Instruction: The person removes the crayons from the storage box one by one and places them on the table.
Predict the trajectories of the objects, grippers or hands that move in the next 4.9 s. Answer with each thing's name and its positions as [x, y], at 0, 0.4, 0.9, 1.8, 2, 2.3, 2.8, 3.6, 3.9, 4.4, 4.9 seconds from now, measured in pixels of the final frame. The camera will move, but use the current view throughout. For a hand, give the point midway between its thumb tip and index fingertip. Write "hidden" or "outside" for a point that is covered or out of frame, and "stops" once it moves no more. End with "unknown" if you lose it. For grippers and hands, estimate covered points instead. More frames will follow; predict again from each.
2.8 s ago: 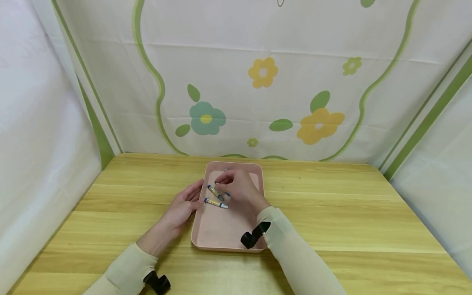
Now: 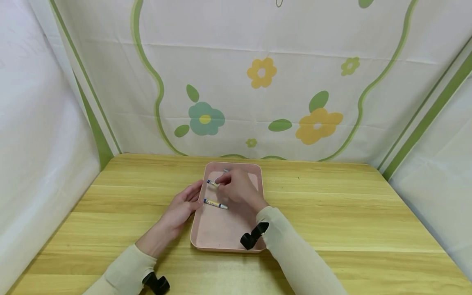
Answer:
gray crayon with yellow wrapper: [214, 184] [216, 181] [231, 173] [249, 170] [253, 169] [261, 168] [270, 171] [277, 178] stops
right hand: [216, 187] [219, 183] [233, 176] [252, 172] [255, 171] [264, 170] [273, 173] [279, 179] stops

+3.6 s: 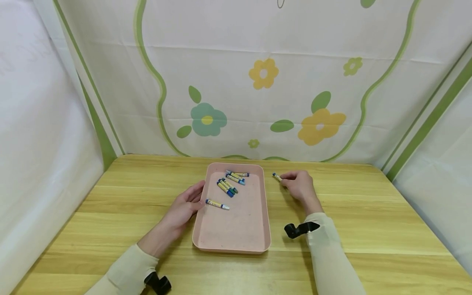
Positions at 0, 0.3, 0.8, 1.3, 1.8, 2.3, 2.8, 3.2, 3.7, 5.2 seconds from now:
right hand: [281, 180] [281, 181] [281, 181] [280, 181] [280, 176] [275, 170] [269, 166] [262, 163] [253, 165] [227, 179]

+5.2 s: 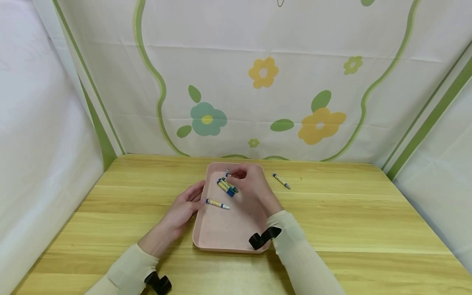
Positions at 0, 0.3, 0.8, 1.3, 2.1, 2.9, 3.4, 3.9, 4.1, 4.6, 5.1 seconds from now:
teal crayon with yellow wrapper: [227, 187] [227, 187] [227, 187] [227, 187] [227, 187] [227, 187] [225, 184] [225, 180] [225, 177] [228, 175] [230, 174]

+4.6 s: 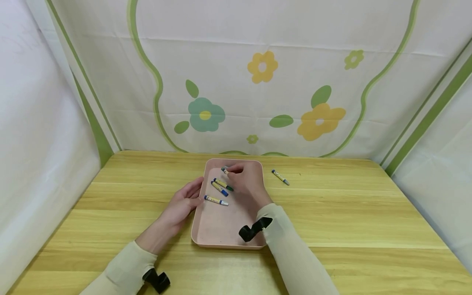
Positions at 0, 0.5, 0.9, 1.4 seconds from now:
teal crayon with yellow wrapper: [226, 172] [229, 171] [230, 168] [241, 166]
right hand: [226, 173] [228, 171] [228, 169] [241, 166]

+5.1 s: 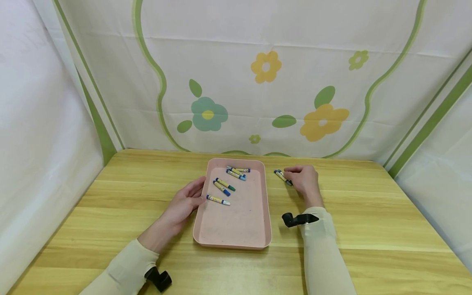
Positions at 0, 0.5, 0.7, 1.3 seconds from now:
right hand: [285, 172] [284, 164] [281, 163] [276, 158]

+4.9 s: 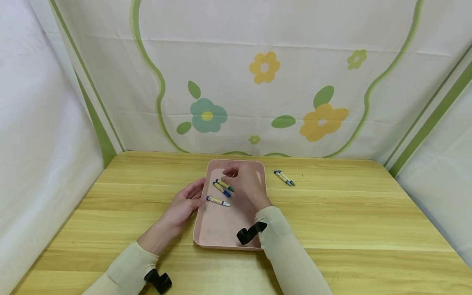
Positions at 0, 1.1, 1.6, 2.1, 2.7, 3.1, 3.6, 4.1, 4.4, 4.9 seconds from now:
green crayon with yellow wrapper: [225, 185] [225, 185] [223, 183] [223, 184] [223, 182] [223, 180] [222, 177] [224, 173] [229, 170] [244, 164]
right hand: [221, 177] [222, 184] [222, 185] [223, 186] [223, 183] [223, 182] [223, 179] [225, 174] [229, 172] [244, 166]

